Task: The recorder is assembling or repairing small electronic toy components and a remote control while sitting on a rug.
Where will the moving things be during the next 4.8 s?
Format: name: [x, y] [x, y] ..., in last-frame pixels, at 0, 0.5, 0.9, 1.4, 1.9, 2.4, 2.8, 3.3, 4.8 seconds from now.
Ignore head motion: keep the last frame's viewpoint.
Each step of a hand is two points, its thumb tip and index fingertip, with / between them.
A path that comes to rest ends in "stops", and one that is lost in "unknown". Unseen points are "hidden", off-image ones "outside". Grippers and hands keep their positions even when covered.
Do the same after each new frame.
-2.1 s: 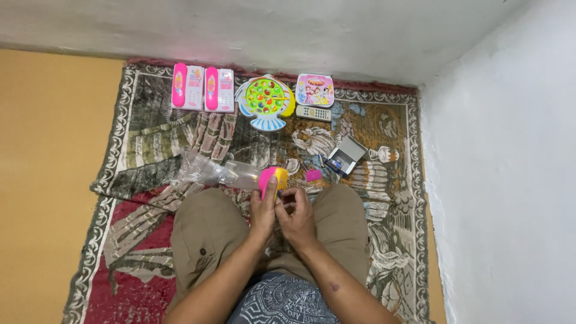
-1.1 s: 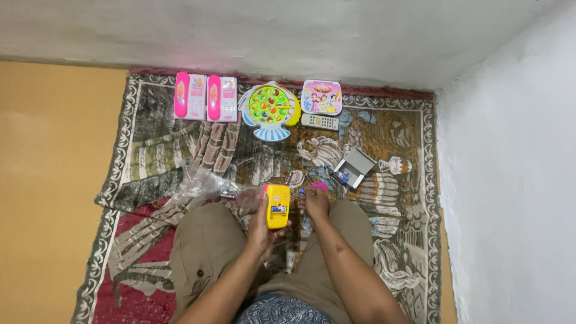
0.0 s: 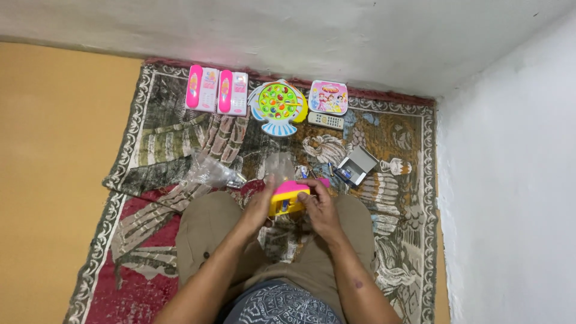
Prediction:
pink and yellow toy blender: [286, 189] [288, 183] [286, 182] [289, 193] [288, 195] [304, 194] [288, 209] [270, 170] [268, 159]
blue and white battery: [285, 206] [293, 184] [292, 187] [296, 195] [294, 198] [316, 200] [332, 202] [351, 203] hidden
left hand: [268, 180]/[280, 186] [272, 188]/[278, 177] [276, 189]/[279, 180] [281, 195]/[280, 185] [280, 194]/[278, 190] [310, 219]/[295, 204] [295, 212]/[273, 201] [276, 173]/[250, 167] [299, 193]/[301, 184]
right hand: [301, 194]/[299, 183] [313, 188]/[305, 189] [290, 195]/[308, 178] [287, 202]/[312, 180] [300, 199]/[308, 183] [331, 196]/[310, 189] [320, 204]/[303, 199] [347, 207]/[351, 198] [323, 197]/[333, 190]

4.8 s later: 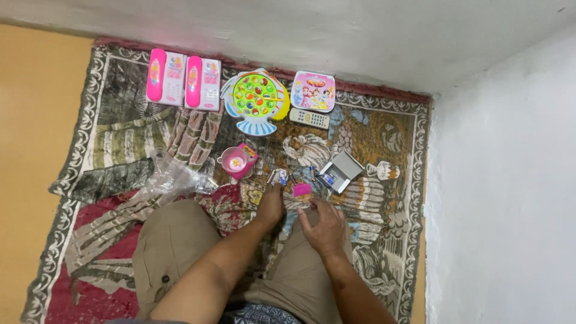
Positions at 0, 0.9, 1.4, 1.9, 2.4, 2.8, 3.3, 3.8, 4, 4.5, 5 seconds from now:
thin yellow wire: hidden hidden hidden [272, 230] [264, 248] [259, 262] [256, 260] [272, 252] [280, 247] [321, 231] [319, 223]
left hand: [277, 197]/[280, 187] [291, 200]/[292, 193] [290, 240]/[292, 230] [249, 238]/[240, 226] [252, 251]/[246, 238] [251, 269]/[260, 258] [245, 267]/[254, 260] [251, 252]/[260, 246] [242, 243]/[252, 240] [254, 239]/[260, 240] [269, 210]/[263, 203]
right hand: [299, 211]/[312, 202] [303, 212]/[313, 207] [311, 217]/[318, 216] [298, 234]/[299, 227] [269, 252]/[271, 243] [262, 269]/[265, 259] [257, 266]/[263, 265] [284, 240]/[276, 245] [291, 241]/[283, 247] [322, 234]/[326, 238] [319, 224]/[321, 232]

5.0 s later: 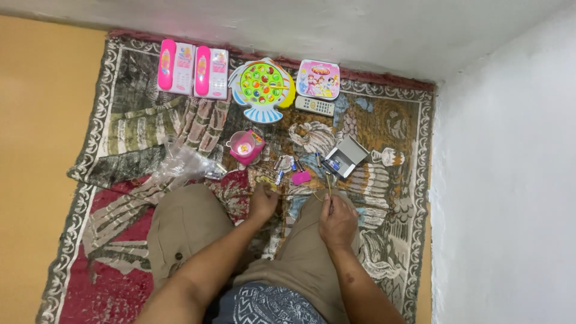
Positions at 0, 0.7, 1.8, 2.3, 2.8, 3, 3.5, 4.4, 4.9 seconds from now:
black battery: [278, 163] [278, 163] [278, 163] [278, 163] [287, 164] [291, 164] [287, 164] [271, 156] [256, 147]
left hand: [275, 191]/[269, 185] [313, 177]/[320, 157] [292, 194]/[288, 190] [288, 175]/[280, 155] [294, 173]/[291, 167] [292, 165]/[290, 158] [290, 159]/[292, 151] [280, 214]/[284, 209] [229, 139]/[263, 133]

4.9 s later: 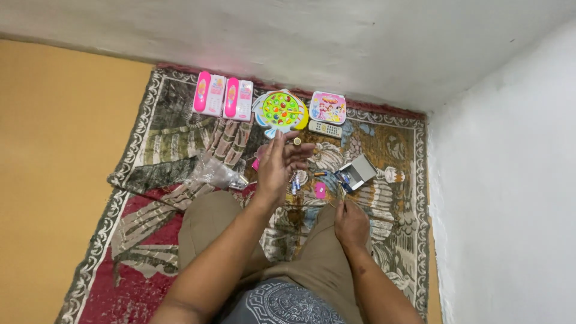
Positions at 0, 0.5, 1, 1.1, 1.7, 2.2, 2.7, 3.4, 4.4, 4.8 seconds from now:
black battery: [294, 141] [297, 142] [294, 154] [294, 157] [292, 169] [291, 175] stops
gold and blue battery: [320, 174] [320, 174] [320, 174] [320, 174] [320, 174] [320, 174] [317, 174] [303, 159] [289, 176] [295, 179]
thin yellow wire: [341, 201] [342, 203] [341, 204] [341, 204] [339, 202] [334, 196] [332, 193] [336, 195] [341, 206] [331, 212]
left hand: [275, 134]/[297, 134] [278, 134]/[301, 135] [280, 148]/[297, 149] [287, 159]/[291, 158] [299, 203]/[296, 194] [302, 198]/[303, 194] [311, 182]/[313, 176] [305, 169]/[300, 154] [295, 190]/[292, 164] [295, 191]/[301, 169]
right hand: [341, 202]/[343, 209] [340, 205]/[343, 213] [341, 204]/[343, 212] [341, 205]/[344, 212] [339, 202]/[342, 211] [333, 196]/[336, 203] [332, 194]/[334, 200] [334, 195]/[336, 200] [347, 203]/[336, 206] [343, 207]/[332, 208]

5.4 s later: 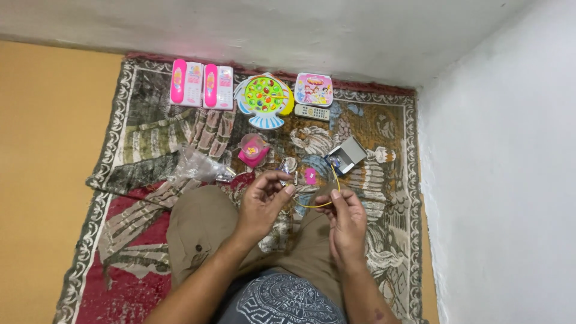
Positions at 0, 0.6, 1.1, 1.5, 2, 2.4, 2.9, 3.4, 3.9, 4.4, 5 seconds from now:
gold and blue battery: [283, 183] [288, 199] [304, 206] [322, 203] [327, 207] [326, 206] [324, 205] [323, 204] [322, 204] [322, 203] [283, 201]
thin yellow wire: [328, 203] [325, 205] [327, 201] [332, 196] hidden hidden hidden hidden hidden hidden [347, 197]
left hand: [291, 190]/[290, 179] [297, 222]/[299, 207] [308, 229]/[313, 214] [321, 228]/[330, 215] [327, 238]/[336, 219] [325, 238]/[334, 219] [325, 234]/[334, 217] [325, 234]/[334, 216] [325, 235]/[333, 216] [325, 234]/[332, 215] [287, 216]/[291, 205]
right hand: [337, 194]/[333, 194] [343, 179]/[354, 164] [344, 173]/[347, 160] [339, 184]/[337, 173] [335, 190]/[328, 180] [332, 191]/[326, 182] [332, 191]/[325, 183] [331, 191]/[324, 182] [331, 191]/[324, 182] [329, 190]/[323, 183] [342, 192]/[343, 188]

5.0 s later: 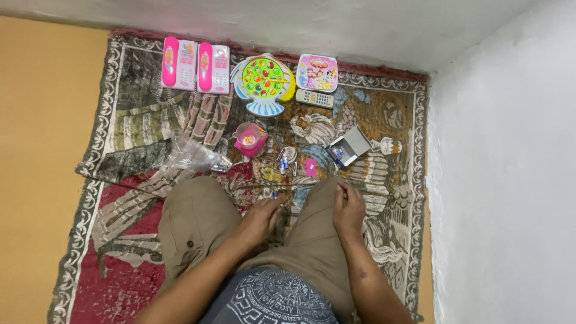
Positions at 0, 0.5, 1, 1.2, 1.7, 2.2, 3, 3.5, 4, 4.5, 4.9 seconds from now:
black battery: [281, 155] [281, 155] [289, 156] [293, 157] [305, 158] [286, 164] [280, 182] [276, 198] [289, 206] [304, 246] [305, 249]
gold and blue battery: [275, 196] [289, 170] [300, 152] stops
thin yellow wire: [343, 193] [336, 187] [336, 184] [335, 185] [338, 188] [336, 189] [331, 213] [309, 227] [310, 230] hidden hidden
left hand: [279, 211]/[283, 199] [291, 169]/[286, 170] [275, 158]/[272, 155] [277, 162]/[275, 159] [310, 158]/[308, 148] [282, 158]/[286, 152] [270, 183]/[273, 178] [269, 193]/[284, 185] [293, 213]/[289, 193] [302, 269]/[309, 252] [298, 277]/[311, 261]
right hand: [339, 188]/[339, 183] [333, 183]/[335, 177] [332, 180]/[333, 174] [332, 181]/[333, 175] [334, 185]/[336, 179] [333, 184]/[335, 177] [335, 178]/[336, 173] [321, 171]/[322, 164] [320, 173]/[322, 164] [324, 210]/[320, 198] [323, 224]/[316, 210]

